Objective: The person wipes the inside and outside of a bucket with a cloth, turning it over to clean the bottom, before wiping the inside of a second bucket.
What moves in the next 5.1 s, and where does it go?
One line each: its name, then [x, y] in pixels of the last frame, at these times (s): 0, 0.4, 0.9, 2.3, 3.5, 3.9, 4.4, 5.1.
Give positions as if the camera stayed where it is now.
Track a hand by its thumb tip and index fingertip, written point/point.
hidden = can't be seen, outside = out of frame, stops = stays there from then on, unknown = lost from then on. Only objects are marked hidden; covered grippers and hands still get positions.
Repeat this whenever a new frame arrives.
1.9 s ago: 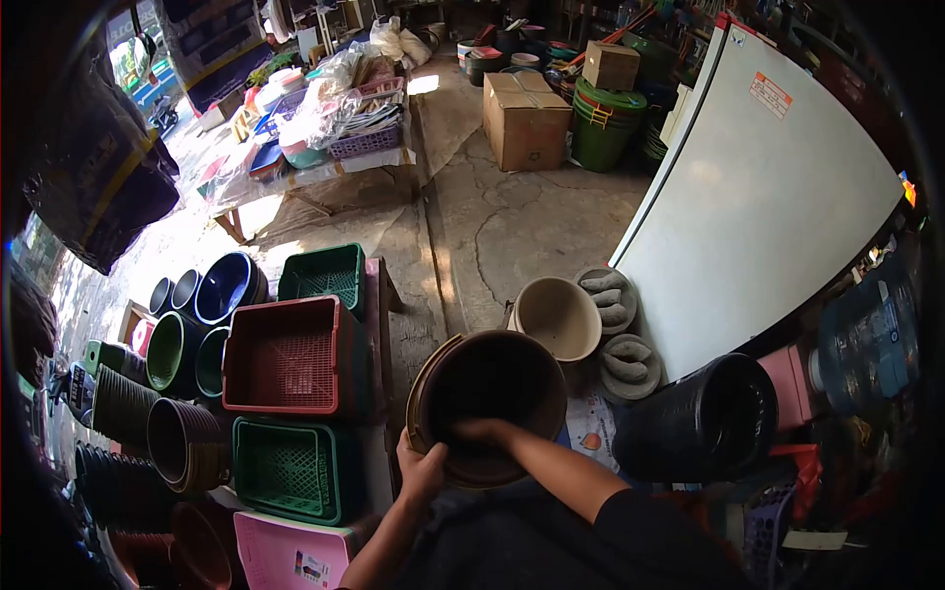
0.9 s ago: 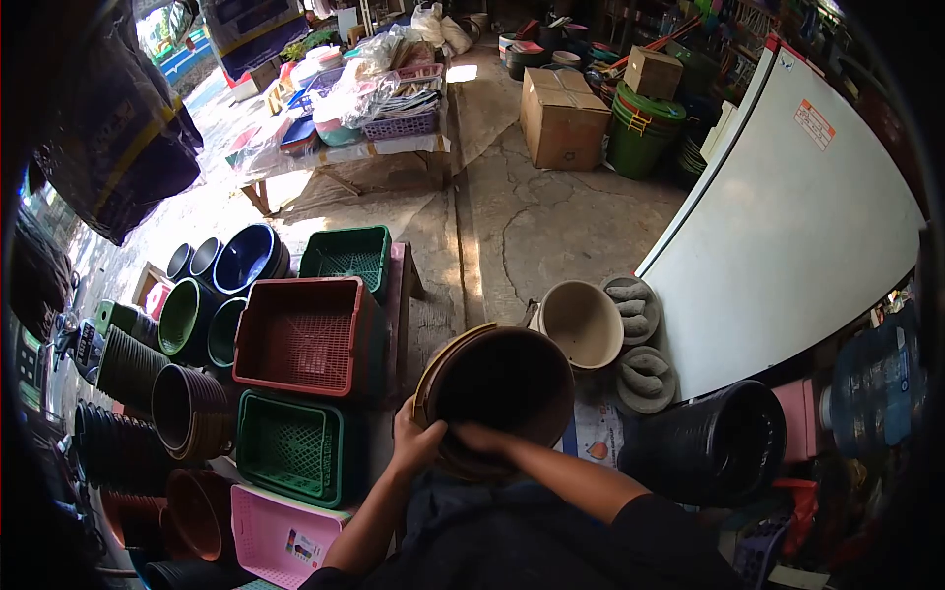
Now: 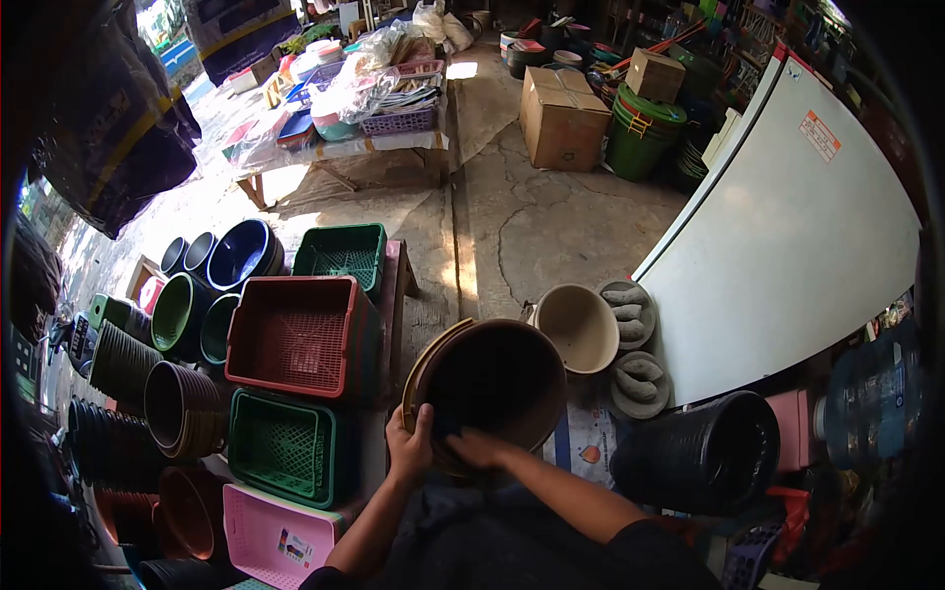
brown bucket with yellow handle: [486, 394] [482, 402] [457, 389] [469, 387] [497, 408] [500, 408] [478, 416] [476, 404]
blue cloth: [447, 440] [505, 364] [483, 430] [547, 418] [488, 443] [479, 447] [477, 459] [476, 436]
left hand: [427, 406]/[426, 415] [429, 406]/[425, 411] [405, 401]/[407, 409] [380, 401]/[413, 398] [453, 435]/[466, 426] [463, 452]/[462, 418] [463, 465]/[471, 426] [421, 413]/[423, 413]
right hand: [448, 442]/[450, 440] [524, 383]/[529, 378] [490, 459]/[487, 424] [542, 447]/[553, 405] [495, 466]/[496, 438] [498, 462]/[494, 447] [500, 466]/[487, 448] [461, 484]/[444, 440]

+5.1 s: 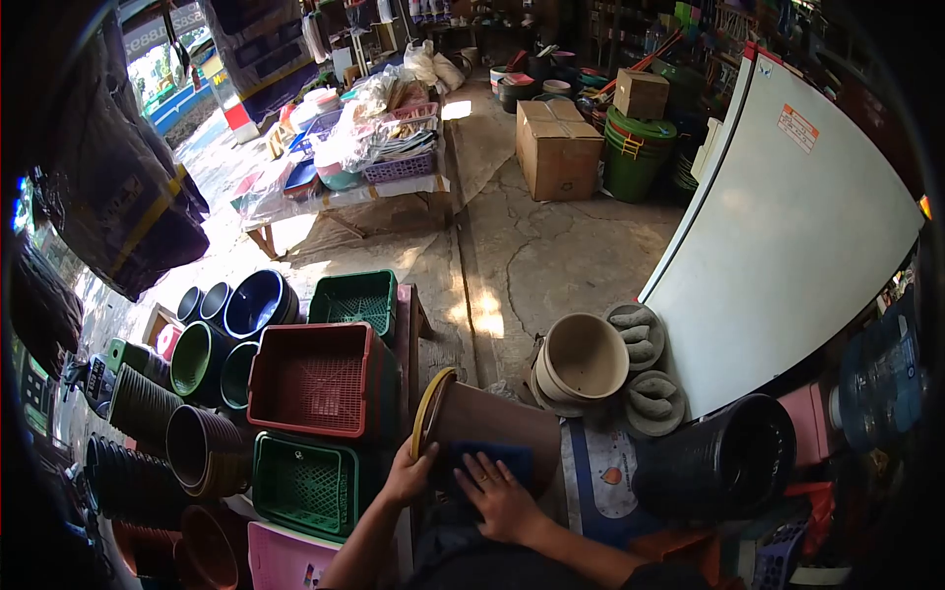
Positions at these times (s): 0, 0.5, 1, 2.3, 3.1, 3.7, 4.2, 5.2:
brown bucket with yellow handle: [490, 435] [497, 469] [517, 477] [440, 458] [465, 422] [471, 456] [449, 441] [371, 498]
blue cloth: [492, 465] [486, 429] [534, 393] [518, 397] [492, 430] [524, 381] [519, 450] [429, 395]
left hand: [438, 447]/[440, 447] [462, 482]/[454, 471] [464, 498]/[455, 488] [397, 445]/[418, 439] [409, 446]/[429, 445] [403, 455]/[418, 452] [387, 459]/[404, 454] [395, 548]/[404, 529]
right hand: [480, 511]/[461, 469] [499, 473]/[479, 407] [528, 409]/[525, 423] [521, 394]/[504, 404] [484, 484]/[468, 441] [527, 397]/[519, 387] [537, 486]/[522, 440] [423, 428]/[439, 415]

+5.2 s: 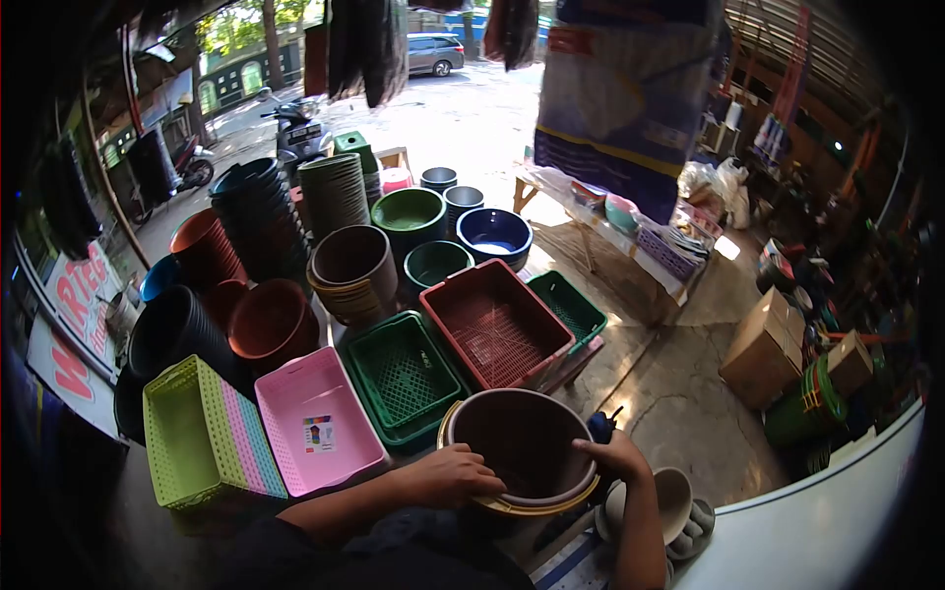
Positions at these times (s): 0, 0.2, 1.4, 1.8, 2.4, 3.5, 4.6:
brown bucket with yellow handle: [520, 451] [493, 438] [330, 212] [346, 248] [348, 258] stops
blue cloth: [601, 429] [576, 415] [383, 215] [391, 240] [383, 246] [491, 422] [516, 520]
brown bucket with yellow handle: hidden hidden [462, 455] [462, 455] [462, 455] hidden [491, 502]
left hand: [473, 494]/[500, 490] [443, 481]/[464, 476] [290, 220]/[284, 218] [313, 254]/[307, 254] [319, 267]/[304, 264] [472, 411]/[468, 396] [475, 486]/[471, 475]
right hand: [577, 444]/[585, 447] [562, 434]/[567, 428] [368, 203]/[376, 207] [378, 236]/[388, 240] [375, 249]/[385, 248] [498, 419]/[495, 425] [523, 517]/[520, 524]

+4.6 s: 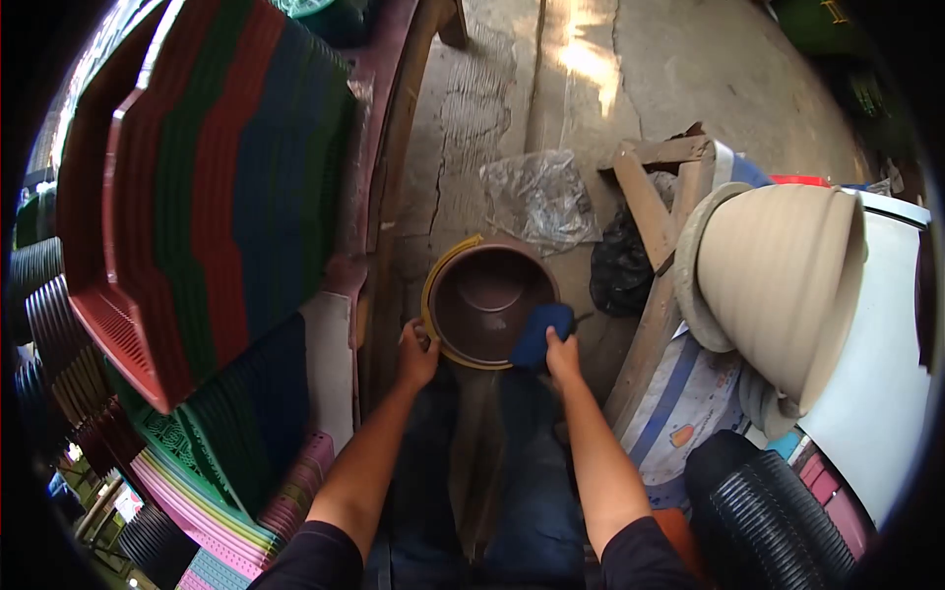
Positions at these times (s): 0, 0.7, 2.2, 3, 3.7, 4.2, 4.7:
blue cloth: [542, 335] [542, 325] [547, 349] [536, 332] [593, 403] hidden hidden
brown bucket with yellow handle: [490, 304] [487, 305] [497, 316] [493, 311] [498, 359] [562, 570] outside
left hand: [439, 340]/[420, 323] [441, 329]/[427, 324] [438, 338]/[422, 325] [444, 330]/[433, 314] [408, 430]/[393, 394] unknown
right hand: [549, 328]/[552, 333] [555, 315]/[564, 317] [561, 342]/[573, 335] [549, 322]/[569, 314] [612, 402]/[643, 361] [382, 540]/[388, 481] outside/[423, 586]

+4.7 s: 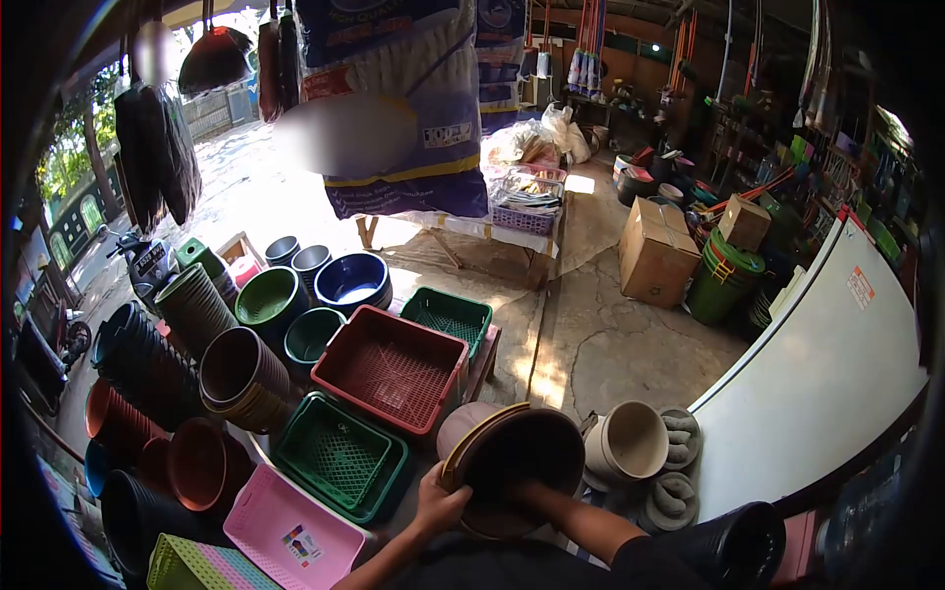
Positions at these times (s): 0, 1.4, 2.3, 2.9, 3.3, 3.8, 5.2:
blue cloth: hidden hidden hidden hidden hidden [484, 447] [474, 507]
brown bucket with yellow handle: [511, 469] [526, 446] [529, 445] [514, 462] [507, 455] [521, 448] [502, 453]
left hand: [469, 487]/[465, 470] [477, 470]/[473, 457] [477, 467]/[474, 451] [468, 471]/[468, 453] [468, 467]/[464, 457] [462, 453]/[467, 449] [448, 451]/[454, 451]
right hand: [495, 501]/[489, 493] [477, 476]/[472, 474] [478, 463]/[474, 464] [528, 459]/[520, 440] [475, 499]/[477, 496] [476, 473]/[472, 455] [477, 517]/[461, 483]

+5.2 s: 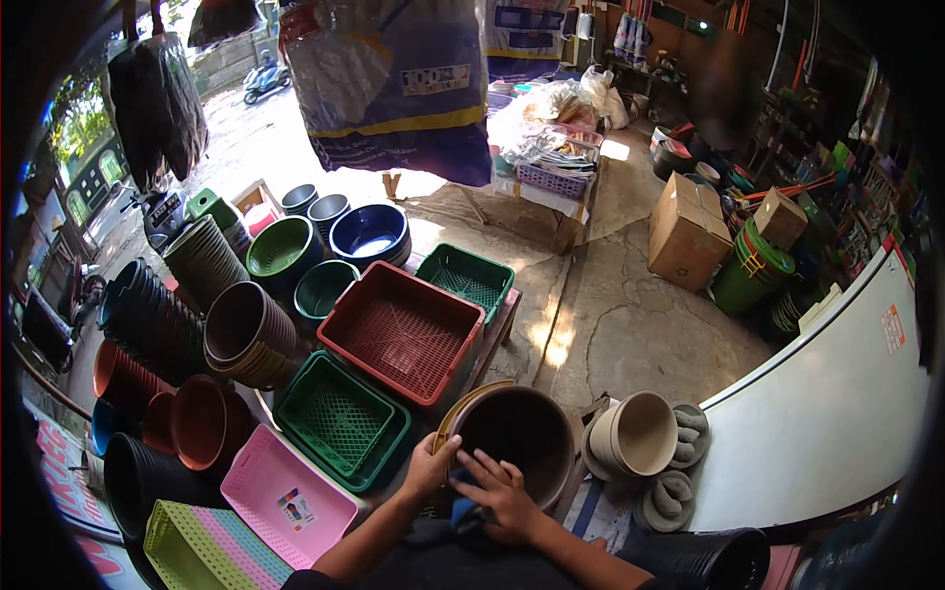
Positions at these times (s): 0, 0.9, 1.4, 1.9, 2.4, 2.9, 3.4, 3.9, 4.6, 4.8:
blue cloth: [470, 501] [487, 469] [490, 482] [557, 434] [525, 449] [535, 409] [554, 382] [494, 429] [544, 427] [506, 386]
brown bucket with yellow handle: [506, 445] [516, 438] [499, 428] [483, 452] [542, 430] [515, 452] [543, 456] [528, 399] [447, 411] [458, 462]
left hand: [450, 436]/[457, 435] [470, 446]/[468, 440] [472, 471]/[495, 427] [486, 438]/[489, 414] [495, 431]/[494, 421] [479, 461]/[473, 444] [500, 463]/[495, 447] [438, 400]/[459, 404] [368, 433]/[393, 429] [363, 433]/[389, 431]
right hand: [471, 512]/[458, 475] [503, 498]/[499, 459] [506, 480]/[491, 457] [559, 471]/[564, 425] [484, 488]/[493, 435] [534, 420]/[528, 392] [551, 404]/[547, 401] [459, 491]/[463, 434] [536, 425]/[517, 416] [520, 399]/[503, 402]

